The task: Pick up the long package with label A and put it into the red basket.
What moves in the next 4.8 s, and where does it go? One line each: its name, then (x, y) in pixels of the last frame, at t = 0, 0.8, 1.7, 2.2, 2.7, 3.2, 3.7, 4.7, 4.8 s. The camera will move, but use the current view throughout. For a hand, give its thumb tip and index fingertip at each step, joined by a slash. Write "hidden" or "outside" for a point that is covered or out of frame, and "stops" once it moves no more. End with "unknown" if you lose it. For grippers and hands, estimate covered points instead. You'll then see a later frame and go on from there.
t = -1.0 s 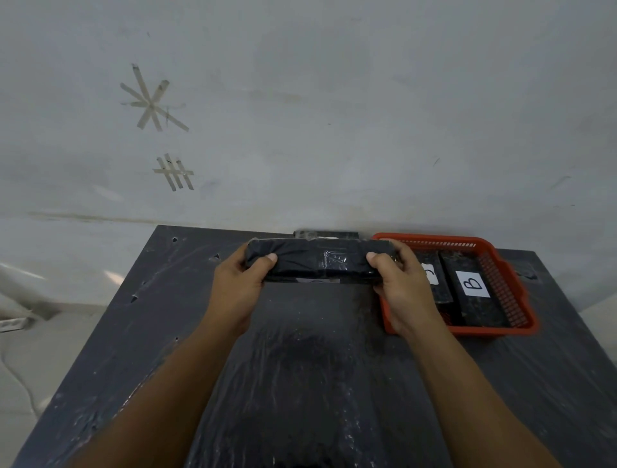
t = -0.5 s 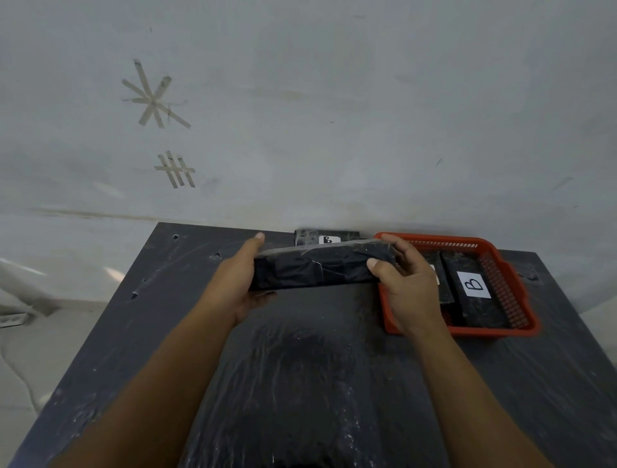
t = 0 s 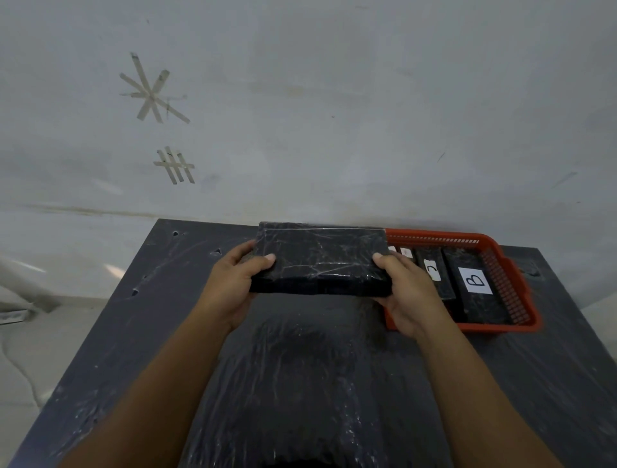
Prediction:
long black wrapped package labeled A: (322, 260) (322, 262) (323, 257) (315, 257) (323, 269) (309, 303) (320, 288) (323, 264) (320, 263)
left hand: (271, 258)/(260, 244) (267, 263)/(261, 242) (265, 241)/(260, 239) (266, 247)/(262, 223) (258, 252)/(259, 235) (311, 272)/(308, 252) (300, 287)/(300, 255) (302, 260)/(300, 239) (298, 259)/(298, 240)
right hand: (371, 258)/(370, 251) (367, 276)/(364, 254) (372, 250)/(384, 234) (371, 244)/(376, 237) (368, 256)/(392, 229) (350, 269)/(382, 222) (344, 263)/(349, 247) (340, 266)/(342, 243) (338, 267)/(342, 242)

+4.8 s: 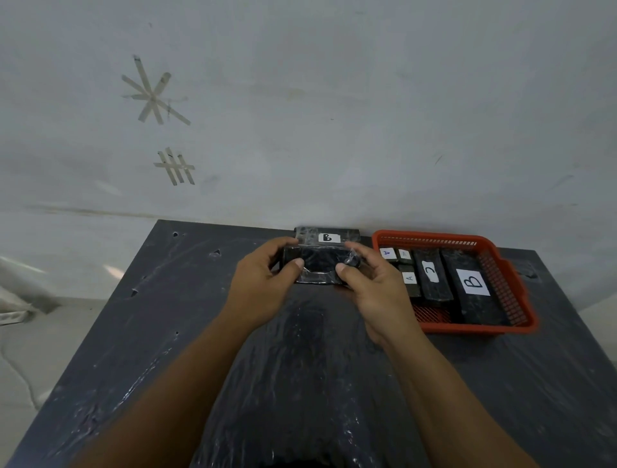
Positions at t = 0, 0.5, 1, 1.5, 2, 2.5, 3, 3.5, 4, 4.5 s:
long black wrapped package labeled A: (319, 263) (327, 265) (312, 279) (325, 303) (320, 273) (325, 270) (318, 262) (309, 294) (301, 309) (315, 286)
left hand: (297, 259)/(297, 240) (303, 277)/(305, 255) (286, 240)/(287, 252) (305, 275)/(303, 254) (301, 251)/(300, 245) (307, 268)/(301, 250) (297, 251)/(301, 265) (288, 286)/(295, 272) (271, 297)/(285, 284) (273, 284)/(269, 286)
right hand: (337, 267)/(340, 243) (348, 258)/(338, 262) (340, 304)/(341, 269) (338, 254)/(349, 241) (334, 282)/(343, 239) (338, 268)/(342, 245) (332, 287)/(341, 263) (352, 260)/(371, 251) (351, 279)/(348, 279) (357, 284)/(362, 284)

